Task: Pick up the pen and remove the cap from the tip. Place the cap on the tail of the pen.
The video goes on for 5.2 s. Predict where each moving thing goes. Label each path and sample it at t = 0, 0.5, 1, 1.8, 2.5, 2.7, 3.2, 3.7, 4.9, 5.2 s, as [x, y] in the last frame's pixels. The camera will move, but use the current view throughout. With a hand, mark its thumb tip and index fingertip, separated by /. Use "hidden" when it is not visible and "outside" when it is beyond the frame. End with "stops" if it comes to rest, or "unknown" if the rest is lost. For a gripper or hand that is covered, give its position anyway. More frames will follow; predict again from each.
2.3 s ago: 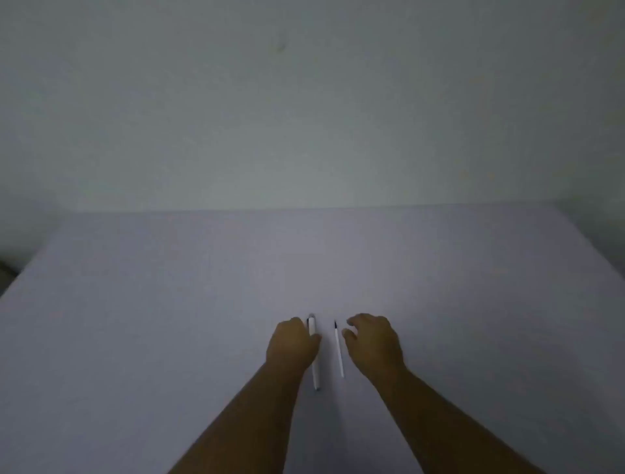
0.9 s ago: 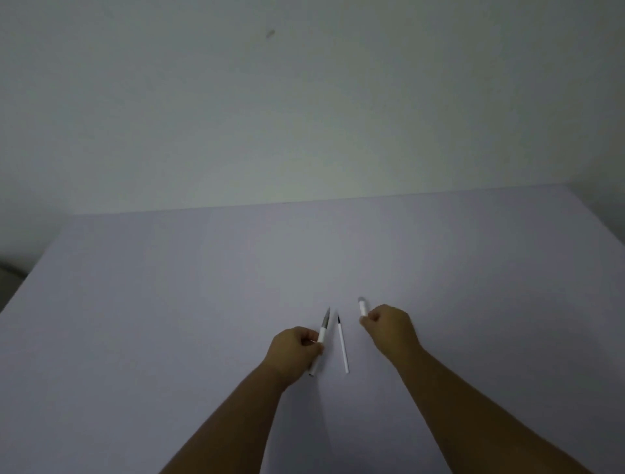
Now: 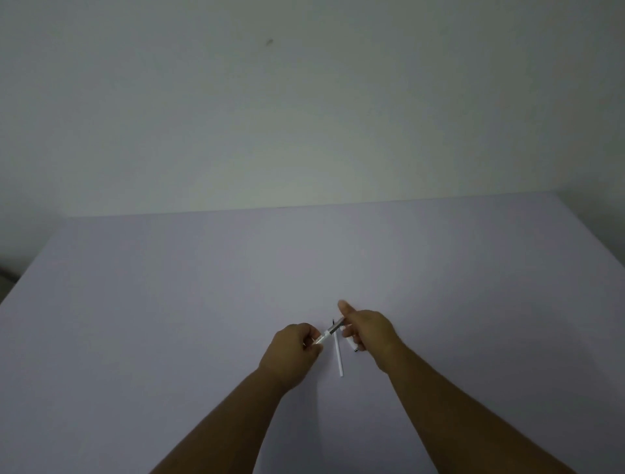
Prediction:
white pen barrel: [318, 340] [319, 332] [319, 325] [315, 319] [314, 317] [313, 318] [312, 318] [312, 318] [315, 324] [317, 328]
silver pen grip section: [337, 325] [335, 324] [334, 323] [332, 313] [331, 314] [330, 315] [328, 315] [330, 313] [365, 332] [362, 336]
left hand: [318, 339]/[318, 339] [313, 331]/[321, 339] [312, 320]/[318, 329] [309, 313]/[314, 320] [309, 311]/[312, 318] [309, 312]/[312, 319] [308, 312]/[310, 319] [308, 314]/[308, 325] [307, 324]/[325, 319] [309, 328]/[327, 322]
right hand: [339, 304]/[341, 328] [333, 314]/[334, 319] [338, 320]/[334, 324] [331, 317]/[331, 312] [329, 307]/[332, 316] [328, 313]/[328, 313] [328, 314]/[328, 309] [332, 306]/[332, 311] [369, 332]/[366, 331] [366, 337]/[367, 335]

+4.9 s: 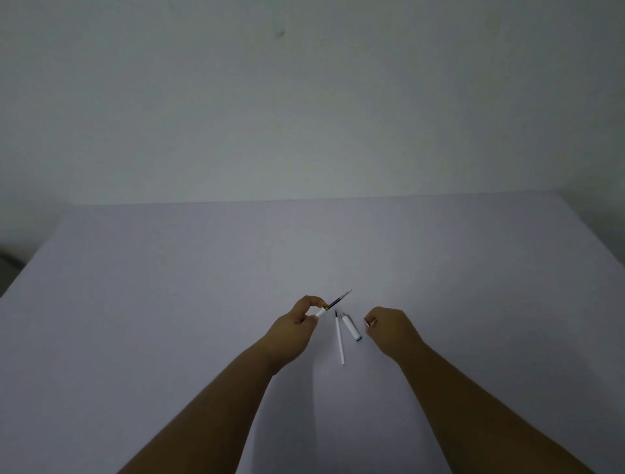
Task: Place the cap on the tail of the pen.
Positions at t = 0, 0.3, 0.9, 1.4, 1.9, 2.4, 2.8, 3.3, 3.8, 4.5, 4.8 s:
white pen barrel: [319, 313] [322, 316] [324, 316] [329, 312] [330, 319] [326, 317] [313, 317] [312, 327] [325, 316] [320, 315] [319, 318]
white pen refill: [340, 338] [340, 338] [340, 338] [340, 338] [340, 338] [340, 338] [340, 338] [345, 299] [342, 303] [331, 297] [331, 299]
clear refill with black ink: [335, 302] [338, 304] [342, 305] [382, 288] [381, 337] [376, 336] [374, 329] stops
left hand: [311, 312]/[330, 308] [314, 316]/[332, 311] [317, 315]/[334, 313] [324, 310]/[337, 307] [328, 319]/[332, 322] [326, 317]/[329, 319] [316, 316]/[316, 316] [313, 326]/[314, 322] [328, 316]/[330, 315] [323, 314]/[327, 302] [323, 316]/[328, 303]
right hand: [371, 323]/[368, 323] [368, 328]/[369, 326] [366, 312]/[364, 307] [381, 280]/[380, 285] [368, 318]/[375, 325] [369, 316]/[378, 327] [336, 330]/[339, 329] [343, 301]/[342, 306] [346, 293]/[342, 300] [363, 335]/[365, 334] [367, 330]/[369, 329]

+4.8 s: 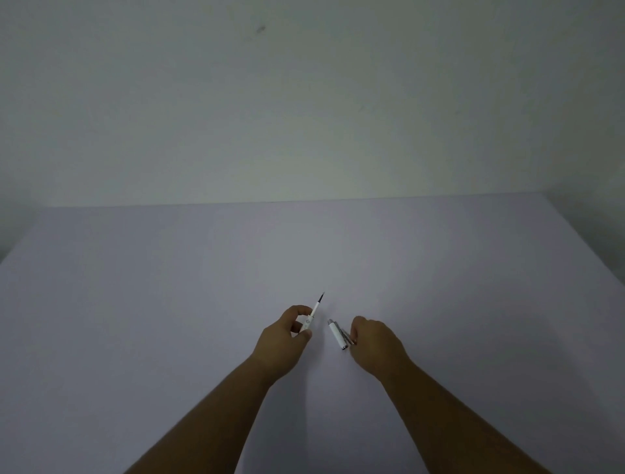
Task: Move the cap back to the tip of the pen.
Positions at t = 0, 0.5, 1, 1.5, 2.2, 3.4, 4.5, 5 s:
white pen barrel: [305, 326] [309, 330] [311, 324] [312, 321] [309, 313] [312, 316] stops
silver pen grip section: [347, 336] [347, 283] [329, 301] [328, 308] [324, 306] [328, 310] [334, 316] [331, 316]
right hand: [354, 337]/[357, 336] [345, 282]/[343, 286] [324, 300]/[324, 298] [321, 303]/[325, 310] [320, 291]/[326, 300] [323, 293]/[326, 307] [325, 301]/[333, 316] [335, 312]/[330, 313]

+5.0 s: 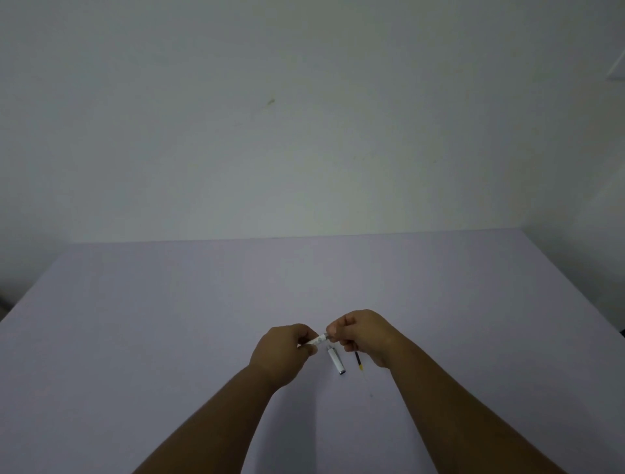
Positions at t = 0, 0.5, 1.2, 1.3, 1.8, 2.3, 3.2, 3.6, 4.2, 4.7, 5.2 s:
white pen barrel: [314, 341] [309, 341] [305, 364] [307, 364] [313, 365] [315, 367] [317, 377] [317, 382] stops
white pen cap with clip: [336, 360] [336, 360] [332, 343] [333, 328] [329, 315] [326, 327] [322, 337] [318, 344] stops
silver pen grip section: [329, 336] [323, 325] [312, 332] [315, 332] [322, 336] hidden hidden hidden hidden hidden hidden
clear refill with black ink: [359, 364] [359, 364] hidden hidden hidden hidden hidden [358, 363] [344, 366] stops
left hand: [314, 342]/[316, 339] [311, 341]/[309, 338] [314, 358]/[309, 353] [316, 359]/[311, 354] [323, 359]/[319, 355] [324, 359]/[320, 356] [328, 367]/[321, 366] [329, 374]/[316, 369] stops
right hand: [333, 333]/[328, 334] [339, 317]/[335, 324] [331, 338]/[336, 351] [334, 326]/[329, 334] [330, 314]/[324, 318] [325, 326]/[321, 334] [347, 331]/[345, 340] [359, 364]/[362, 366] [344, 360]/[347, 365] stops

